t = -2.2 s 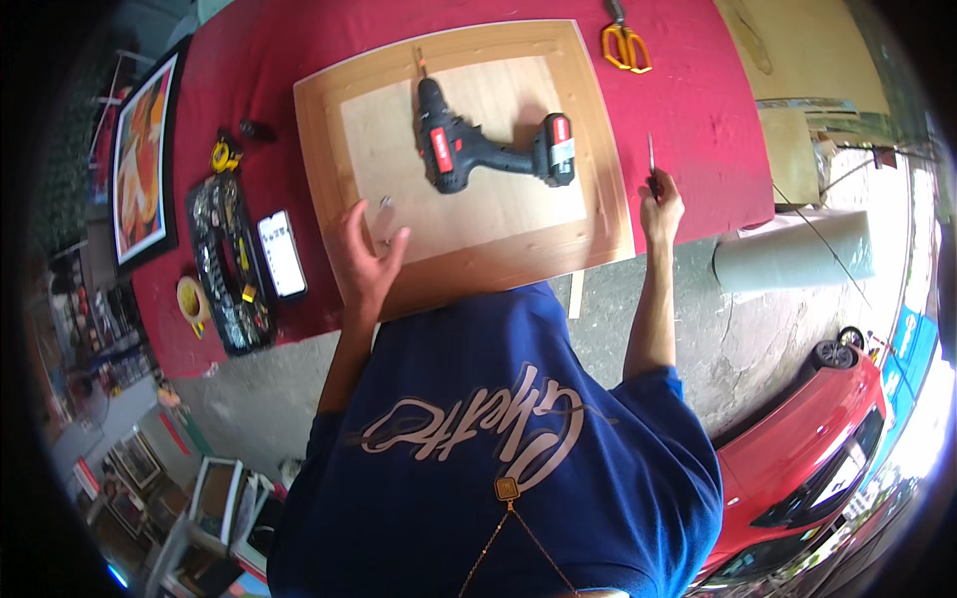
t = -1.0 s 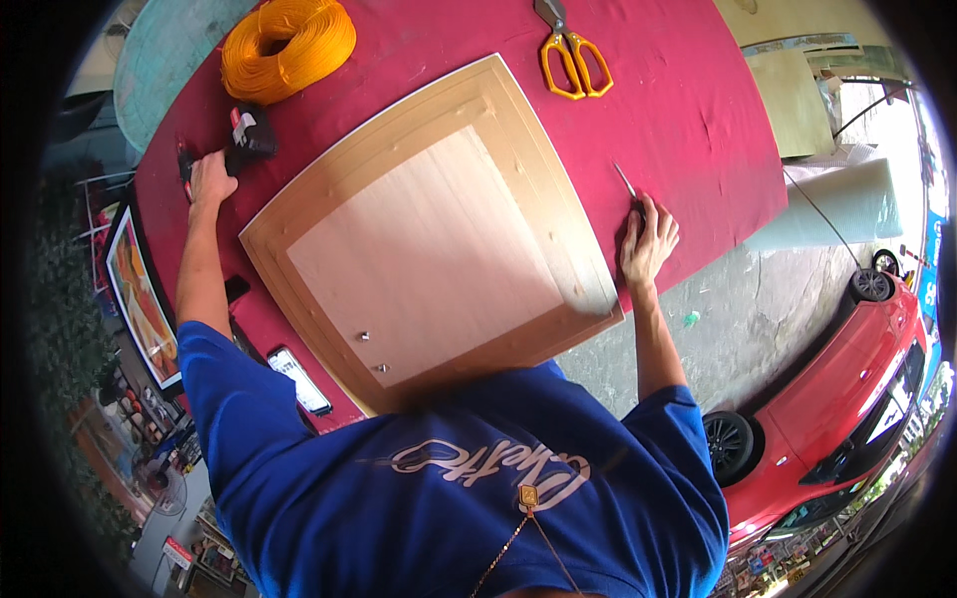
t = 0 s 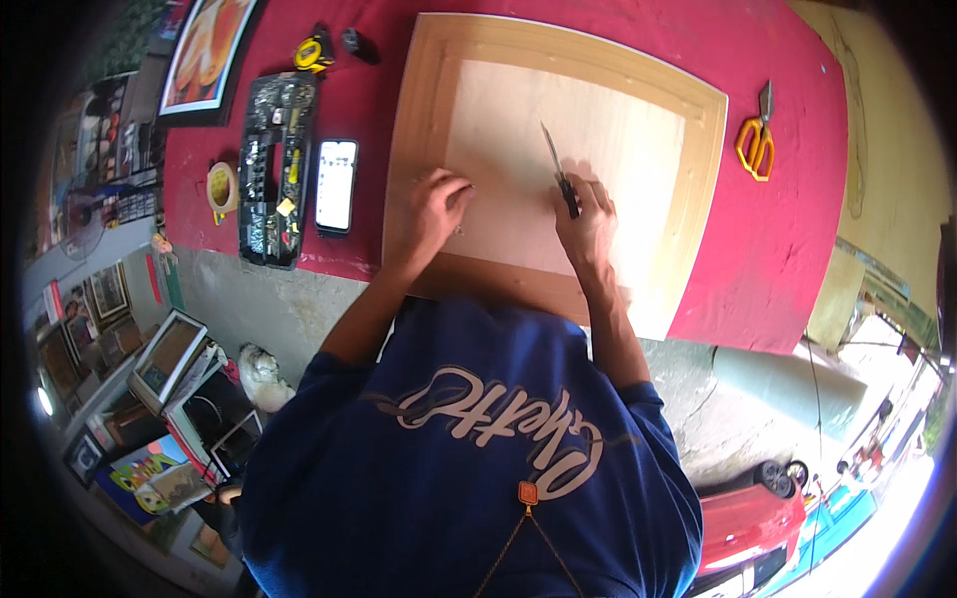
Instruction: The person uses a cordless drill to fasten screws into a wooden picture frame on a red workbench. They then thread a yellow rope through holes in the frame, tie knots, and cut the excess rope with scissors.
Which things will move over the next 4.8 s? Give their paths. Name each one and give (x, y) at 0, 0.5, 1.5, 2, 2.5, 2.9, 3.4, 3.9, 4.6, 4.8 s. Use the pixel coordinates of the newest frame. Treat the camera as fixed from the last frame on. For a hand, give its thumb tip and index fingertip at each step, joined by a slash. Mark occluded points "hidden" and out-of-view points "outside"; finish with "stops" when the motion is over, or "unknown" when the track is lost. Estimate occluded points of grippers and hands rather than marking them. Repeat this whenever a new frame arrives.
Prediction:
black and red cordless drill: outside outside (517, 109) (735, 254) (743, 227) (746, 207) (729, 197) (741, 170) (740, 149) (743, 137)
left hand: (469, 191)/(465, 182) (460, 196)/(455, 194) (484, 162)/(482, 160) (631, 79)/(632, 77) (636, 70)/(633, 63) (615, 68)/(608, 62) (624, 68)/(616, 62) (637, 82)/(629, 77) stops
right hand: (561, 194)/(569, 176) (482, 67)/(487, 43) (508, 162)/(537, 100) (686, 288)/(692, 277) (701, 267)/(705, 259) (707, 228)/(711, 222) (695, 208)/(700, 204) (698, 204)/(706, 196) (705, 196)/(713, 179) (724, 191)/(728, 153)

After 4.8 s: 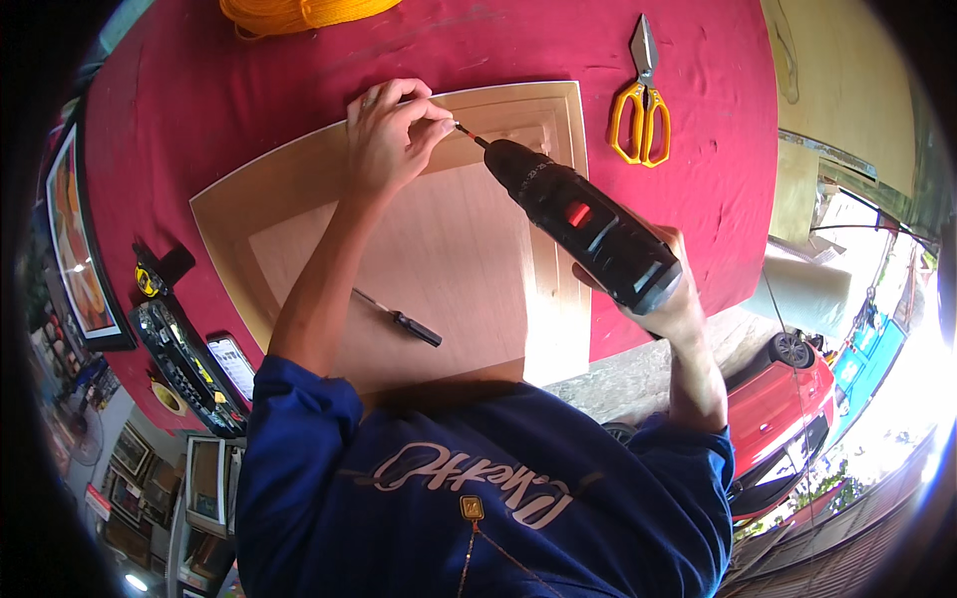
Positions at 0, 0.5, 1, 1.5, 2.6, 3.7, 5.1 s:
black and red cordless drill: (586, 232) (616, 158) (625, 128) (627, 126) (552, 80) (682, 273) (585, 426)
left hand: (447, 121)/(440, 115) (446, 124)/(441, 108) (465, 125)/(446, 86) (467, 125)/(447, 87) (459, 120)/(444, 80) (347, 364)/(339, 354) (395, 344)/(390, 332)
right hand: (588, 270)/(585, 213) (648, 221)/(642, 133) (648, 202)/(658, 102) (652, 204)/(642, 93) (598, 163)/(573, 46) (658, 293)/(700, 268) (555, 434)/(588, 423)

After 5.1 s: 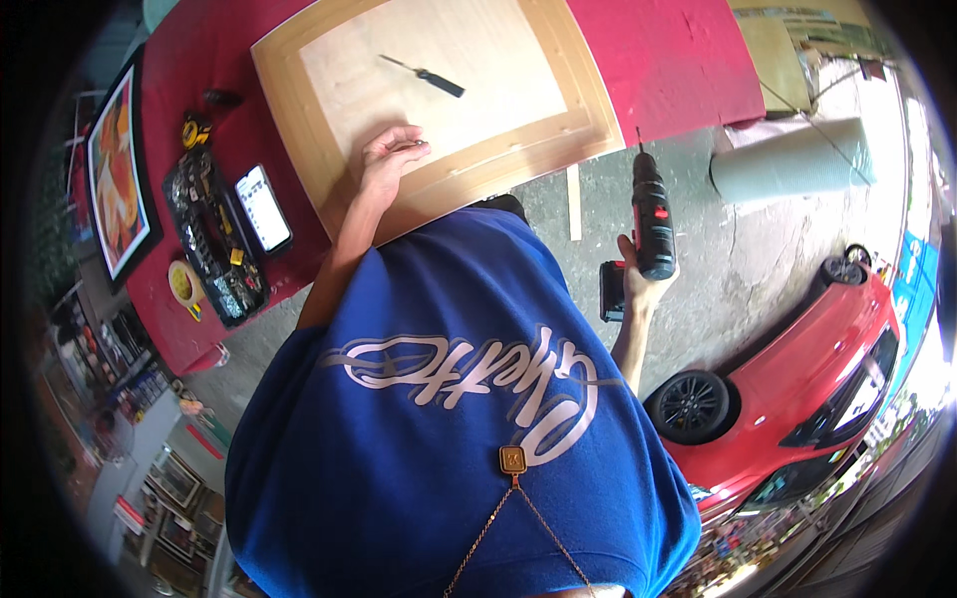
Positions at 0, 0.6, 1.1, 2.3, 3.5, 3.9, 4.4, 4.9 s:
black and red cordless drill: (650, 224) (640, 257) (633, 255) (630, 258) (603, 256) (597, 248) (606, 236) (626, 217)
small metal hanger with screw: (419, 144) (506, 147) hidden hidden (537, 152) stops
left hand: (425, 150)/(420, 134) (503, 139)/(507, 129) (524, 155)/(550, 136) (524, 150)/(559, 109) (532, 152)/(556, 135) (533, 151)/(546, 143) stops
right hand: (621, 244)/(653, 222) (614, 268)/(653, 250) (608, 267)/(650, 251) (606, 263)/(648, 249) (586, 284)/(614, 239) (577, 277)/(606, 234) (598, 265)/(614, 213) (632, 253)/(632, 195)

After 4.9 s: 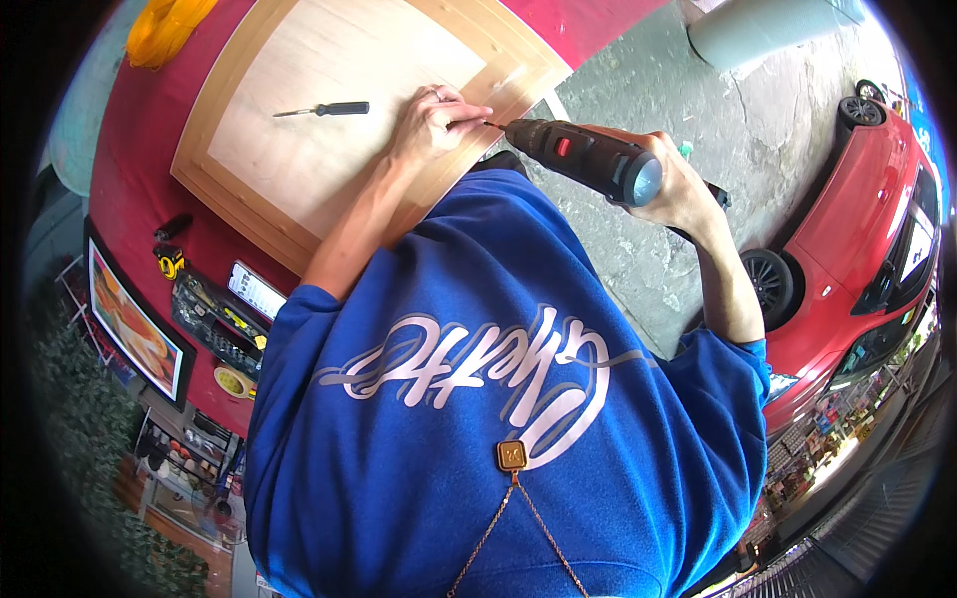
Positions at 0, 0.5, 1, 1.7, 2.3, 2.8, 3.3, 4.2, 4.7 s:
black and red cordless drill: (591, 161) (576, 161) (572, 166) (559, 166) (555, 167) (550, 178) (556, 164) outside outside
left hand: (479, 119)/(486, 110) (472, 112)/(480, 103) (472, 123)/(475, 119) (472, 123)/(477, 116) (474, 120)/(474, 120) (471, 122)/(473, 120) (470, 120)/(469, 122) (419, 160)/(411, 148) (339, 254)/(326, 250)
right hand: (614, 200)/(588, 134) (587, 198)/(572, 131) (584, 210)/(568, 134) (568, 203)/(552, 133) (560, 209)/(545, 134) (566, 204)/(543, 132) (586, 169)/(542, 120) outside (409, 31)/(409, 6)

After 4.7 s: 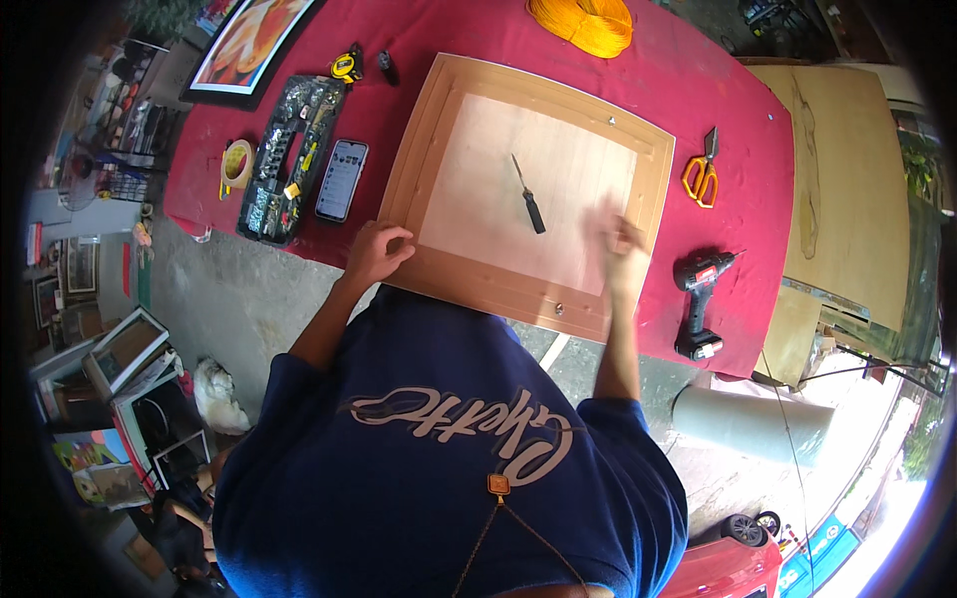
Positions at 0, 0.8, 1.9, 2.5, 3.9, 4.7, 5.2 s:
black-handled screwdriver: (528, 196) (359, 103) (369, 101) stops
coil of yellow rope: (580, 21) (580, 21) (581, 8) (546, 182) (537, 198) stops
left hand: (410, 248)/(408, 234) (367, 105)/(363, 109) (393, 247)/(367, 225) (487, 225)/(488, 219) (493, 195)/(455, 171) (507, 169)/(520, 124) (518, 171)/(542, 135)
right hand: (603, 231)/(620, 221) (348, 208)/(358, 180) (576, 49)/(578, 9) (549, 249)/(542, 198) (574, 238)/(569, 231) (645, 235)/(638, 231) (588, 224)/(574, 224)

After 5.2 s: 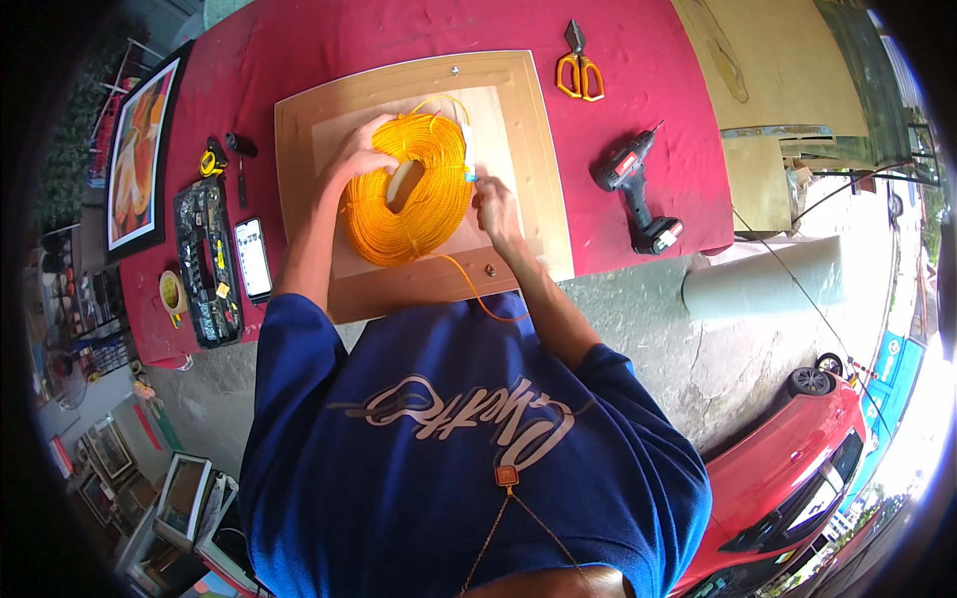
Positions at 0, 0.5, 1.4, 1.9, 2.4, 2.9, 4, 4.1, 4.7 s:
coil of yellow rope: (407, 187) (411, 203) (371, 172) (366, 171) (365, 173) (346, 162) (359, 2) (362, 8) outside
left hand: (389, 166)/(397, 121) (415, 174)/(456, 140) (386, 149)/(415, 104) (385, 147)/(416, 104) (388, 149)/(418, 115) (377, 141)/(418, 121) (370, 43)/outside (373, 42)/outside (546, 198)/(561, 214)
right hand: (481, 178)/(470, 183) (531, 146)/(521, 145) (466, 195)/(469, 186) (460, 166)/(464, 165) (483, 99)/(490, 99) (713, 208)/(729, 187) (781, 265)/(776, 241) (768, 253)/(764, 227) (646, 101)/(630, 78)

